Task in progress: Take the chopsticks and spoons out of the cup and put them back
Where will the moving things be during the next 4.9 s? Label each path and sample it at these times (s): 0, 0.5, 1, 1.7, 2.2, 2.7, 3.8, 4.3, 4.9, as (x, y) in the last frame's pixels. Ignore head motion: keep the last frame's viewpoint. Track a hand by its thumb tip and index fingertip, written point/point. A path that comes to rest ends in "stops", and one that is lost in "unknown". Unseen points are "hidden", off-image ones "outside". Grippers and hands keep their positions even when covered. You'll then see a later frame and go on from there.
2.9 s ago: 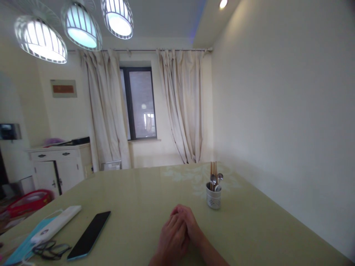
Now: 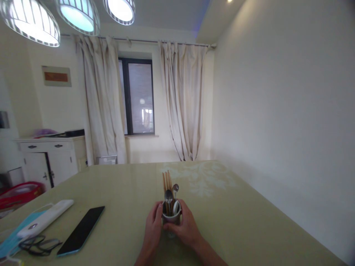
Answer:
left hand: (163, 203)/(166, 204) (163, 203)/(166, 203) (164, 203)/(168, 205) (173, 177)/(172, 180) (171, 181)/(171, 182) (171, 182)/(171, 183) (172, 199)/(175, 198) (170, 196)/(173, 195) (170, 196)/(174, 195)
right hand: (163, 227)/(170, 204) (180, 202)/(178, 193) (169, 177)/(172, 182) (170, 180)/(176, 185) (171, 179)/(175, 186) (171, 179)/(175, 186) (172, 181)/(176, 187) stops

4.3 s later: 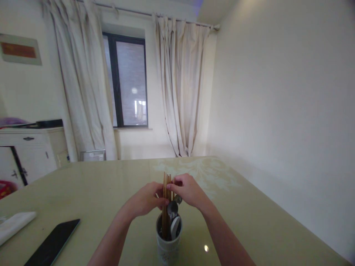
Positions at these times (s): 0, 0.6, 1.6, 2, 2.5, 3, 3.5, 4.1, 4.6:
pair of wooden chopsticks: (165, 203) (165, 203) (161, 197) (144, 181) (141, 215) (138, 225) stops
pair of wooden chopsticks: hidden hidden (168, 203) (168, 202) (168, 203) (167, 202) (166, 204) (140, 172) (134, 214)
left hand: (167, 203)/(170, 202) (166, 204)/(171, 202) (166, 186)/(166, 190) (146, 163)/(147, 168) (154, 201)/(148, 200) (150, 199)/(148, 196) (173, 197)/(173, 192) (136, 161)/(137, 158) (146, 193)/(146, 194)

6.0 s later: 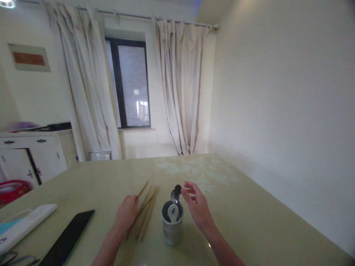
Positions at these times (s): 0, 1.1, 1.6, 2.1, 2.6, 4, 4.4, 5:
large metal spoon: (175, 198) (175, 198) (175, 198) (175, 198) (175, 198) (136, 205) (140, 204) (143, 203)
small long-handled metal spoon: (178, 191) (178, 191) (178, 191) (178, 191) (178, 191) (175, 198) (174, 199) (182, 193)
pair of wooden chopsticks: (148, 215) (149, 211) (154, 197) (154, 200) (148, 214) stops
pair of wooden chopsticks: (137, 198) (145, 194) (150, 196) (149, 200) hidden (142, 213) stops
left hand: (136, 197)/(138, 200) (147, 206)/(148, 198) (157, 218)/(157, 204) (149, 229)/(154, 215) (157, 202)/(160, 199) (142, 191)/(139, 191) (142, 202)/(144, 200) (145, 194)/(147, 191)
right hand: (182, 187)/(183, 183) (181, 195)/(175, 194) (183, 194)/(176, 192) (181, 194)/(174, 192) (180, 197)/(172, 198) (186, 197)/(181, 188) (182, 199)/(173, 193) (198, 202)/(185, 184)

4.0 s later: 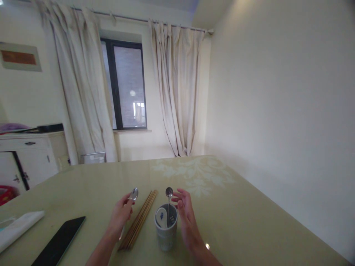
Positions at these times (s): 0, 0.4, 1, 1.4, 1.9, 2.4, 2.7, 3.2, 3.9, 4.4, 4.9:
white ceramic spoon: (162, 219) (162, 219) (162, 219) (162, 219) (162, 219) (162, 219) (163, 218) (163, 218) (163, 223) (169, 198) (133, 200)
large metal spoon: (129, 210) (134, 209) (137, 208) (128, 217) stops
small long-handled metal spoon: (169, 202) (168, 203) (176, 197) (171, 198) (140, 189) (128, 205) (129, 206) (133, 201) (124, 215) stops
left hand: (136, 195)/(134, 195) (136, 206)/(138, 204) (139, 198)/(142, 195) (152, 215)/(155, 200) (134, 198)/(139, 195) (125, 206)/(127, 210) (125, 206)/(128, 211) (132, 201)/(135, 202) (159, 207)/(166, 206) (154, 210)/(156, 196) (129, 199)/(133, 197)
right hand: (181, 200)/(177, 191) (177, 203)/(168, 196) (193, 206)/(181, 187) (200, 223)/(186, 192) (174, 209)/(169, 195) (173, 205)/(167, 206) (171, 207)/(164, 209) (170, 208)/(163, 208) (164, 232)/(158, 221) (184, 210)/(178, 192) (172, 213)/(168, 198)

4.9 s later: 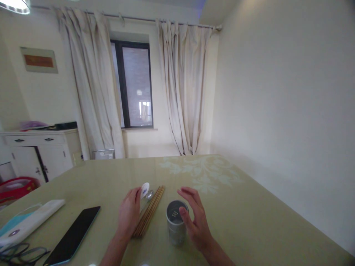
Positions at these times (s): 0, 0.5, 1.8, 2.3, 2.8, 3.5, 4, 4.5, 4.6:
white ceramic spoon: (143, 193) (134, 197) (143, 198) stops
left hand: (139, 192)/(143, 191) (130, 195)/(133, 196) (150, 210)/(146, 200) (151, 211)/(147, 201) (154, 212)/(152, 200) (155, 212)/(153, 198) (152, 211)/(154, 198) (152, 212)/(154, 197) (155, 211)/(158, 199)
right hand: (182, 207)/(177, 193) (185, 197)/(179, 194) (191, 203)/(181, 199) (193, 201)/(183, 196) (195, 200)/(185, 197) (194, 200)/(183, 197) (193, 199)/(182, 197) (192, 203)/(182, 194) (191, 208)/(183, 192)

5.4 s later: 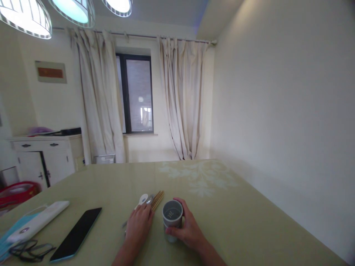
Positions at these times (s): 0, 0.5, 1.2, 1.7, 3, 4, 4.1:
wooden chopstick: hidden hidden (161, 206) hidden (179, 171) (171, 199) (170, 199)
wooden chopstick: hidden hidden hidden hidden hidden (150, 214) (156, 197)
left hand: (149, 211)/(151, 212) (150, 213)/(151, 211) (154, 215)/(154, 216) (152, 211)/(153, 215) (159, 179)/(159, 186) (160, 192)/(157, 197) (161, 180)/(158, 185)
right hand: (165, 233)/(173, 200) (166, 236)/(173, 201) (171, 230)/(174, 198) (180, 216)/(176, 196) (181, 160)/(180, 164) (171, 182)/(177, 192) (172, 175)/(175, 184)

